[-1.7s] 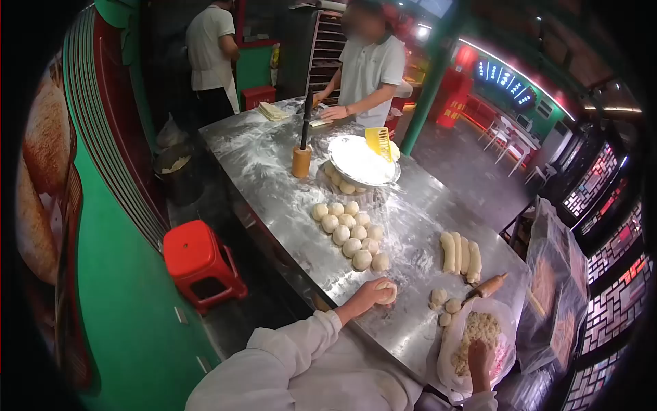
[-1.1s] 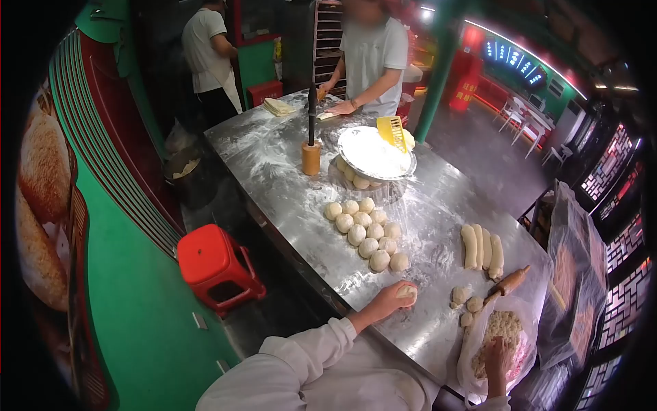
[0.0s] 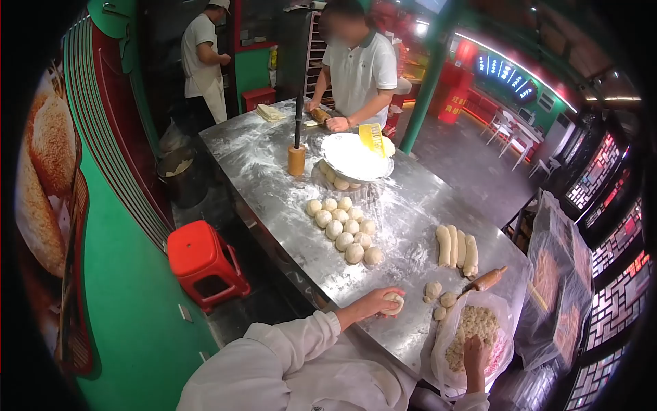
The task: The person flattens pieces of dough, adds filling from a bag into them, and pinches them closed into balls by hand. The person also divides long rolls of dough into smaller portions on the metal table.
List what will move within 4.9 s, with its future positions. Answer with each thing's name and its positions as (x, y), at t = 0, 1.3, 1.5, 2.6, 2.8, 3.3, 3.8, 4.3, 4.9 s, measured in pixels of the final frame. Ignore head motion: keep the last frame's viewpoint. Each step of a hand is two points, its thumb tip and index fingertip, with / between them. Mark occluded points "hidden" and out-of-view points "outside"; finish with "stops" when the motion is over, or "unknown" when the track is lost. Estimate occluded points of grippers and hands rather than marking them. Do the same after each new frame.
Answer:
round dough piece: (392, 303) (406, 306) (407, 306) (482, 329) (479, 328) (462, 318) (403, 294) (383, 291) (390, 292)
left hand: (398, 303)/(403, 294) (411, 306)/(414, 305) (412, 307)/(415, 304) (486, 338)/(486, 321) (485, 335)/(486, 327) (464, 316)/(470, 309) (412, 292)/(413, 288) (390, 290)/(392, 286) (396, 290)/(399, 284)
right hand: (469, 340)/(471, 342) (464, 340)/(466, 343) (466, 340)/(469, 344) (480, 340)/(487, 334) (478, 343)/(484, 336) (473, 337)/(479, 326) (415, 303)/(415, 297) (414, 325)/(427, 308) (405, 318)/(420, 297)

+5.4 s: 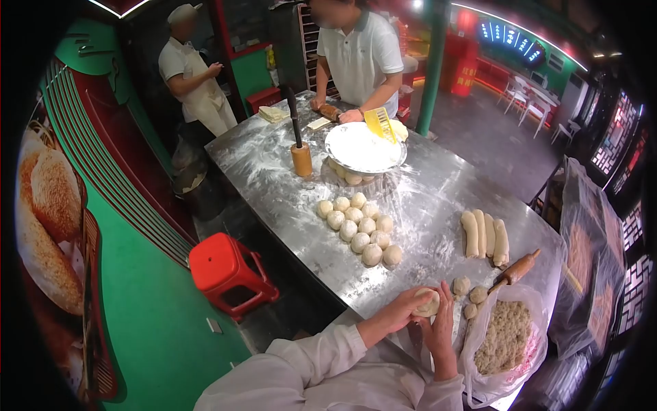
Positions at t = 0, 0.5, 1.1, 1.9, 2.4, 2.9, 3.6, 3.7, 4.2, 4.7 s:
round dough piece: (427, 302) (435, 308) (446, 307) (450, 318) (439, 319) (441, 323) (446, 319) (446, 318) (438, 310) (426, 307)
left hand: (429, 293)/(439, 292) (437, 304)/(443, 308) (439, 308)/(449, 309) (453, 319)/(460, 317) (443, 318)/(447, 314) (444, 318)/(448, 316) (446, 313)/(451, 324) (443, 310)/(451, 322) (443, 295)/(447, 305) (431, 292)/(437, 302)
right hand: (413, 318)/(440, 289) (437, 306)/(438, 296) (439, 314)/(448, 293) (461, 317)/(456, 305) (443, 318)/(443, 308) (448, 316)/(446, 311) (434, 320)/(442, 313) (440, 317)/(447, 315) (443, 317)/(446, 310) (442, 321)/(447, 298)

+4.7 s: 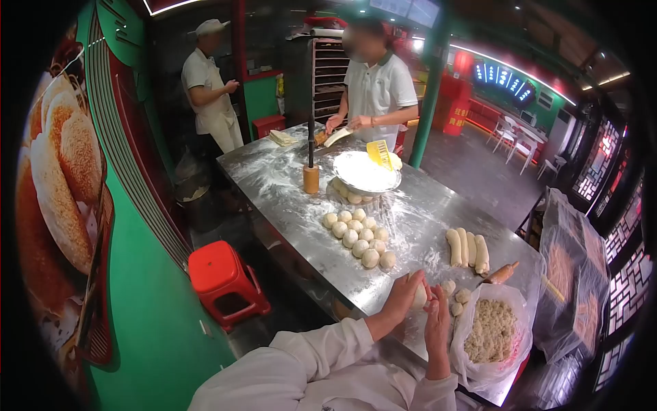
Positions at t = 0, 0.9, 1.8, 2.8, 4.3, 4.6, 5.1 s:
round dough piece: (419, 295) (411, 313) (391, 246) stops
round dough piece: (449, 288) (449, 288) (449, 288) (416, 290) (419, 296) (413, 295) (405, 299)
left hand: (424, 272)/(429, 283) (430, 286)/(428, 306) (315, 141)/(326, 141) (400, 284)/(404, 278) (427, 296)/(419, 292) (422, 295)/(423, 292) (409, 297)/(416, 293)
right hand: (434, 299)/(436, 286) (429, 297)/(428, 296) (443, 311)/(444, 308) (419, 289)/(420, 282) (424, 306)/(429, 300) (475, 318)/(476, 313) (482, 325)/(490, 307)

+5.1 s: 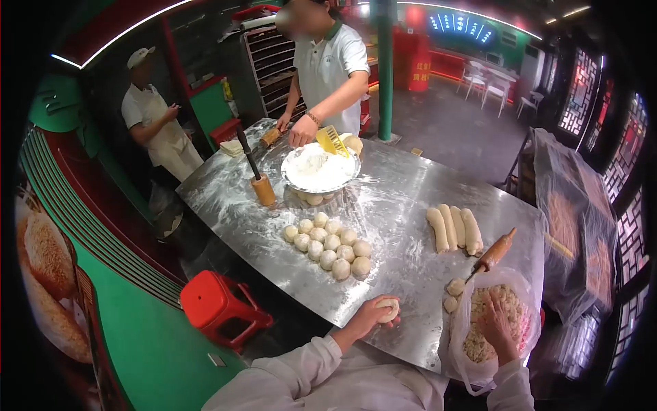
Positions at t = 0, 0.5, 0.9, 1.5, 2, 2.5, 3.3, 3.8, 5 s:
right hand: (482, 317)/(489, 295) (464, 326)/(466, 314) (478, 318)/(481, 314) (621, 244)/(617, 235) (475, 335)/(476, 319) (473, 334)/(478, 329) (486, 323)/(492, 329) (478, 334)/(483, 323) (485, 332)/(491, 335)

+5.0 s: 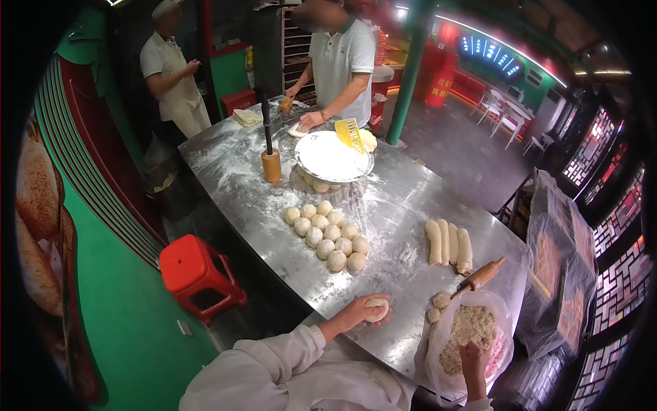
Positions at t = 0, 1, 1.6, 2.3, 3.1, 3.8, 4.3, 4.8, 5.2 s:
round dough piece: (377, 309) (378, 308) (428, 323) (474, 329) (432, 318) (394, 314) (386, 310) (382, 305) (394, 314)
left hand: (383, 306)/(389, 302) (386, 305)/(391, 302) (441, 318)/(443, 322) (486, 331)/(487, 324) (436, 310)/(439, 310) (392, 308)/(398, 308) (386, 304)/(390, 305) (382, 299)/(389, 302) (391, 296)/(401, 307)
right hand: (461, 348)/(466, 352) (463, 352)/(472, 338) (474, 347)/(481, 338) (479, 348)/(487, 339) (420, 326)/(443, 303) (392, 305)/(393, 296) (390, 299)/(386, 295) (380, 303)/(383, 292) (391, 306)/(394, 299)

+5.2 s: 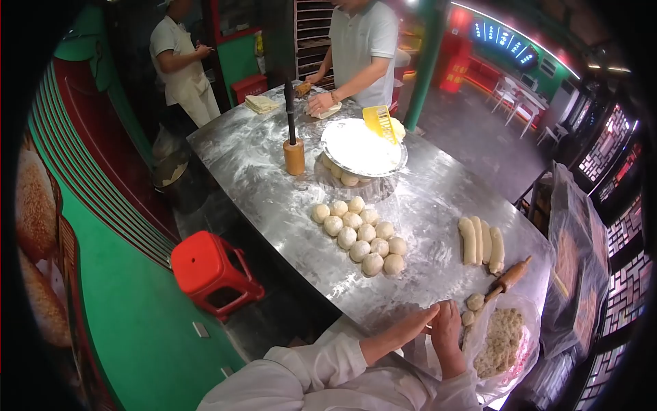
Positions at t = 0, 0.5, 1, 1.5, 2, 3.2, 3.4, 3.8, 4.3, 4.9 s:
round dough piece: (434, 321) (457, 320) (448, 317) (427, 321) (413, 337) (410, 260) stops
long dough roll: (469, 240) (469, 240) (469, 240) (469, 240) (469, 240) (469, 240) (469, 240) (458, 234) (437, 262) (416, 221)
left hand: (436, 305)/(443, 315) (443, 303)/(441, 323) (467, 306)/(462, 312) (446, 315)/(446, 313) (436, 314)/(434, 330) (370, 281)/(376, 281) (369, 283)/(376, 283) (370, 284)/(375, 282) (370, 284)/(377, 280) (362, 273)/(368, 271)
right hand: (433, 314)/(435, 305) (463, 309)/(457, 315) (479, 304)/(469, 286) (431, 336)/(424, 328) (431, 331)/(432, 329) (455, 227)/(467, 219) (459, 227)/(473, 215) (454, 232)/(460, 220) (438, 270)/(444, 252) (420, 220)/(420, 204)

